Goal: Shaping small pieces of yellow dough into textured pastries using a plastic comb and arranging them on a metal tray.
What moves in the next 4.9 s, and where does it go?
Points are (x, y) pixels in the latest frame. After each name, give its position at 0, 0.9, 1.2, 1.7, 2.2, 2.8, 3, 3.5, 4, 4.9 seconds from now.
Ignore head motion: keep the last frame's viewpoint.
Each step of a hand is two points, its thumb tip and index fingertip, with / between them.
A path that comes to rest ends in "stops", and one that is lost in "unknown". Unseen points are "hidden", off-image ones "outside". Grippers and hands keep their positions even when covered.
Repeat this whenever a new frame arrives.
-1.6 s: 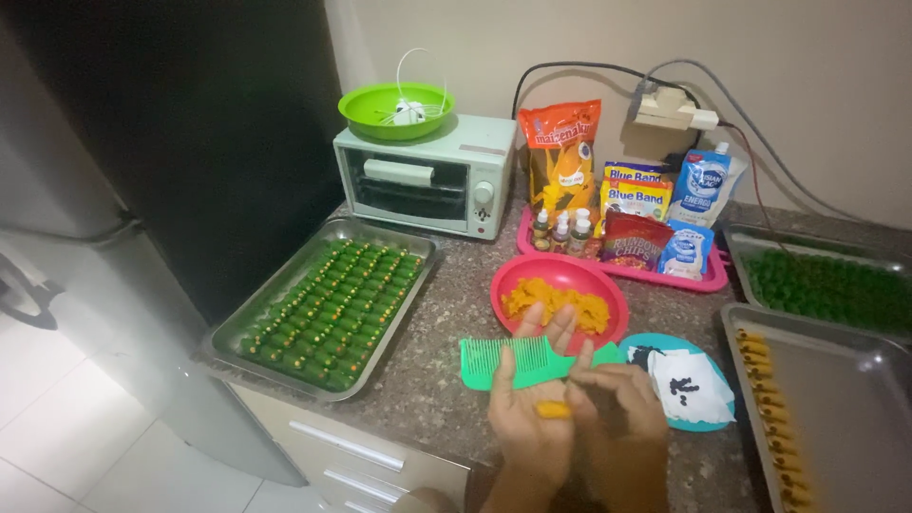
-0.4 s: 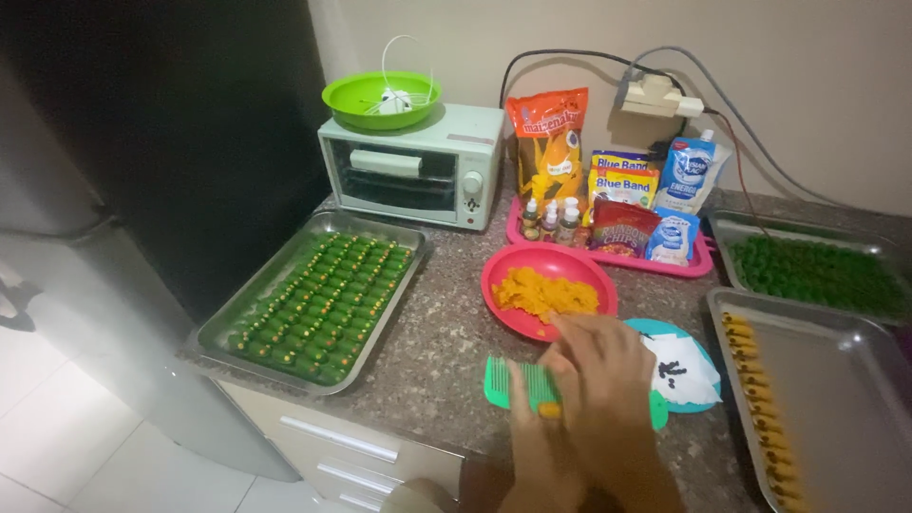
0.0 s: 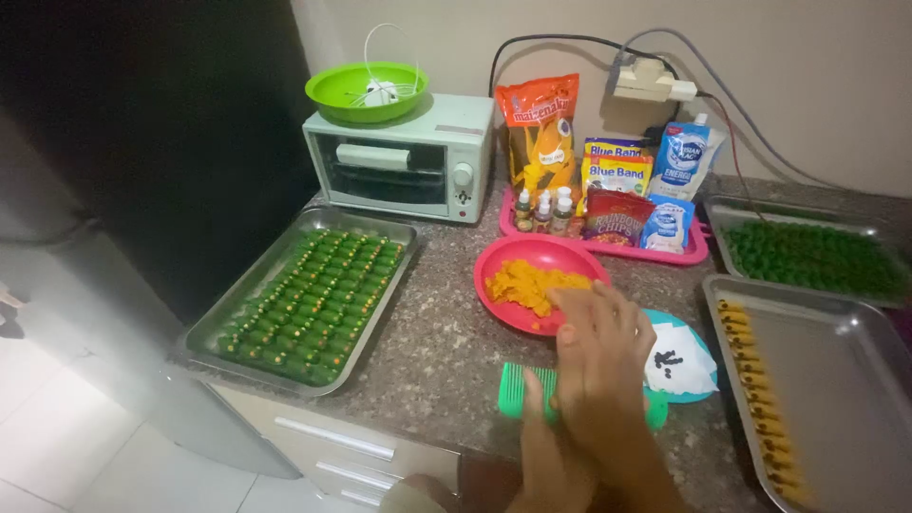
green plastic comb: (550, 393) (538, 383) (539, 373) (548, 403) (562, 399) (566, 393) (570, 389) (555, 374) (552, 376) (555, 388)
small yellow dough piece: (556, 403) (543, 371) (537, 389) (549, 386) (561, 383) (566, 377) (570, 372) (555, 358) (534, 358) (534, 370)
left hand: (529, 376)/(586, 348) (515, 351)/(569, 317) (515, 352)/(565, 319) (536, 387)/(565, 354) (550, 359)/(581, 335) (539, 352)/(595, 328) (544, 349)/(598, 325) (533, 338)/(584, 318) (515, 335)/(561, 321) (512, 348)/(557, 338)
right hand: (572, 330)/(552, 296) (540, 382)/(547, 360) (543, 393)/(539, 378) (553, 341)/(532, 318) (576, 328)/(562, 300) (582, 384)/(579, 369) (585, 372)/(581, 365) (562, 363)/(565, 349) (675, 355)/(661, 347) (651, 397)/(653, 383)

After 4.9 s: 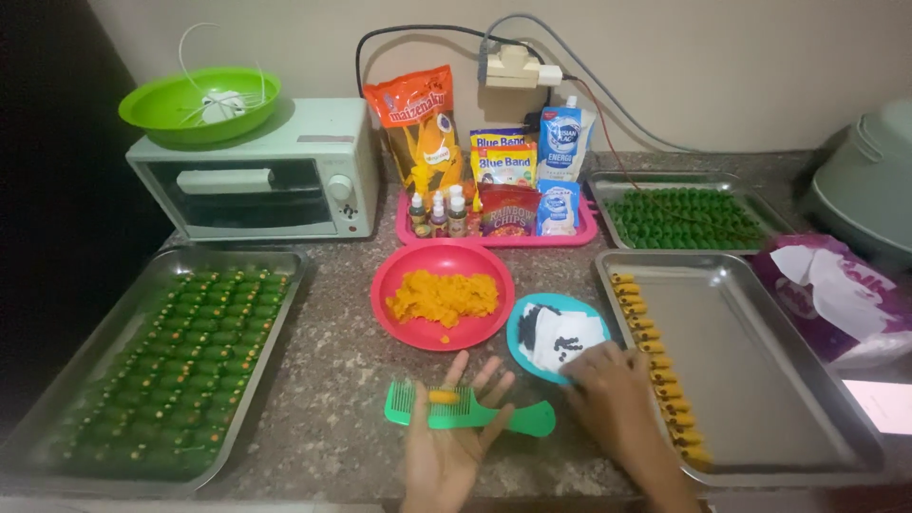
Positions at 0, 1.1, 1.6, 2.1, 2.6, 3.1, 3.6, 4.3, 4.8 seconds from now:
small yellow dough piece: (443, 396) (454, 397) (454, 400) (458, 400) (459, 402) (459, 402) (462, 401) (454, 402) (451, 403)
left hand: (414, 380)/(463, 354) (427, 377)/(474, 356) (432, 382)/(478, 359) (435, 390)/(481, 380) (439, 390)/(481, 381) (439, 390)/(485, 371) (439, 390)/(486, 385) (430, 385)/(475, 359) (429, 385)/(472, 358)
right hand: (564, 390)/(564, 375) (566, 358)/(568, 356) (547, 361)/(547, 361) (444, 399)/(456, 401) (448, 398)/(451, 401) (451, 391)/(450, 395) (452, 398)/(447, 400) (560, 340)/(554, 339) (572, 349)/(566, 347)

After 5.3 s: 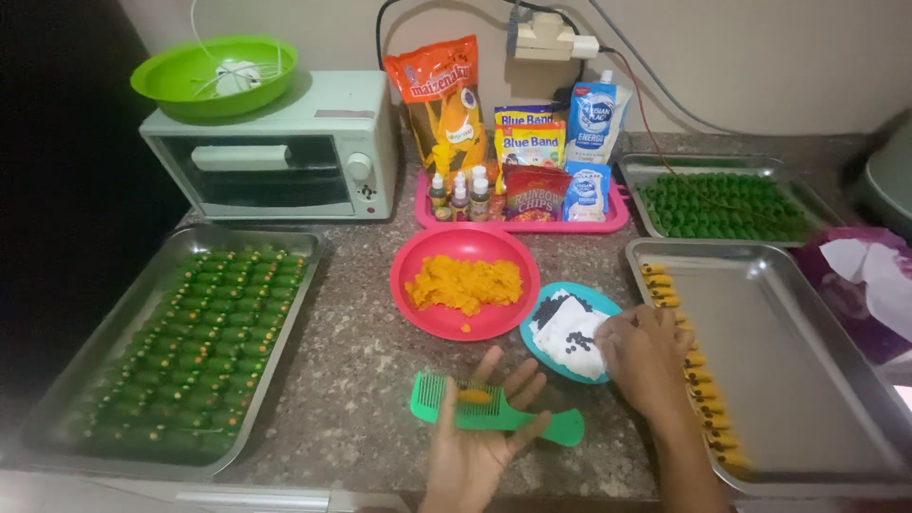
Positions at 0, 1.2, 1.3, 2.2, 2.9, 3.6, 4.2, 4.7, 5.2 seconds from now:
green plastic comb: (494, 412) (476, 407) (475, 407) (495, 408) (493, 408) (491, 407) (486, 412) (500, 416) (500, 414)
small yellow dough piece: (476, 396) (467, 393) (467, 394) (469, 397) (471, 399) (470, 398) (480, 400) (725, 415) (776, 460)
right hand: (607, 341)/(600, 343) (471, 397)/(467, 407) (465, 403)/(465, 406) (461, 404)/(462, 389) (474, 407)/(480, 388) (469, 404)/(474, 388) (482, 403)/(482, 390) (729, 427)/(717, 406) (786, 470)/(770, 448)

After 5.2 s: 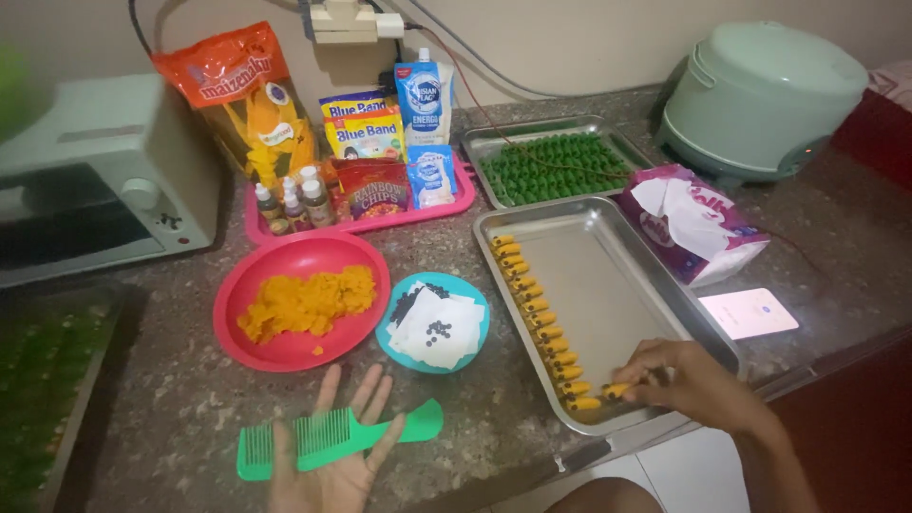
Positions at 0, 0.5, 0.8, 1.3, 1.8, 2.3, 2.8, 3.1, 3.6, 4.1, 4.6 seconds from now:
right hand: (623, 397)/(609, 381) (622, 397)/(607, 385) (625, 390)/(608, 377) (586, 335)/(574, 332) (358, 287)/(349, 277) (317, 307)/(314, 273) (319, 290)/(327, 300) (334, 280)/(329, 285) (334, 291)/(319, 275) (340, 267)/(332, 261) (317, 282)/(306, 268)

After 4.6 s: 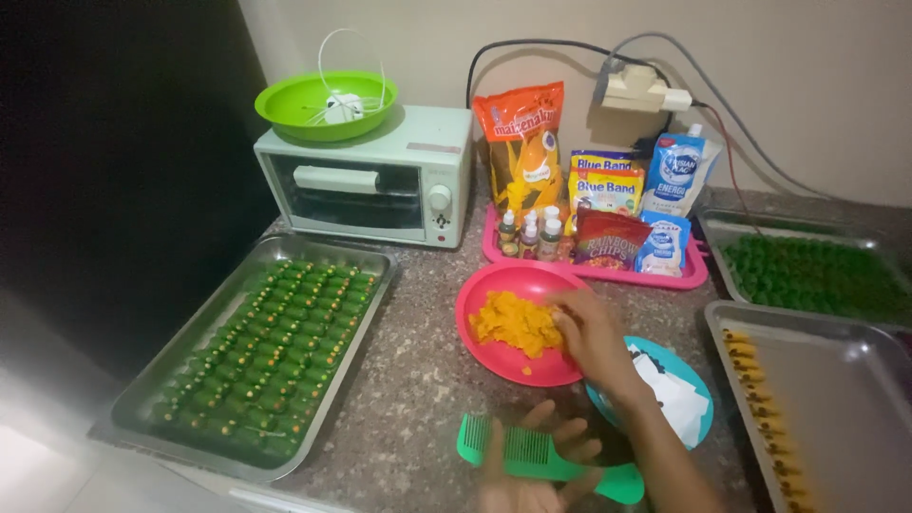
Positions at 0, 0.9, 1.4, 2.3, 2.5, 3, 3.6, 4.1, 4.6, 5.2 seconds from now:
right hand: (556, 312)/(547, 296) (561, 313)/(553, 308) (566, 310)/(561, 293) (566, 309)/(553, 298) (567, 309)/(552, 300) (576, 314)/(564, 287) (580, 300)/(564, 299) (578, 309)/(566, 286) (573, 309)/(562, 295) (575, 302)/(573, 294)

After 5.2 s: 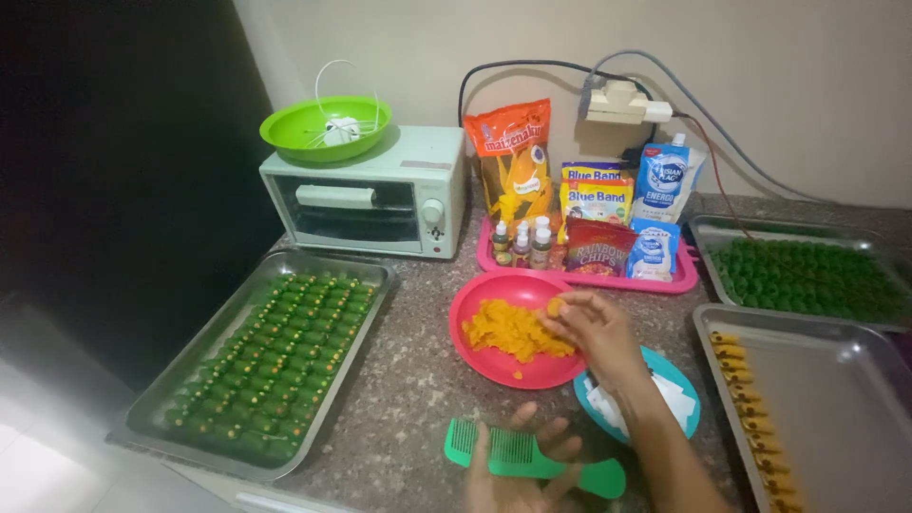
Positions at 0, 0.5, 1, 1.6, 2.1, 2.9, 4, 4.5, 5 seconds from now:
green plastic comb: (532, 459) (532, 458) (534, 459) (534, 456) (533, 454) (533, 456) (469, 412) (504, 429) (439, 407)
small yellow dough piece: (554, 306) (551, 317) (553, 315) (542, 311) (544, 318) (548, 340) hidden hidden hidden
left hand: (479, 424)/(530, 408) (480, 425)/(531, 408) (481, 423)/(532, 410) (480, 422)/(532, 410) (482, 420)/(532, 407) (483, 417)/(532, 407) (425, 395)/(474, 348) (436, 423)/(478, 366) (397, 397)/(441, 346)
right hand: (559, 308)/(557, 301) (555, 312)/(554, 308) (548, 316)/(548, 315) (536, 314)/(537, 307) (544, 317)/(540, 321) (548, 338)/(541, 328) (451, 412)/(433, 355) (451, 389)/(445, 321) (472, 373)/(447, 313)

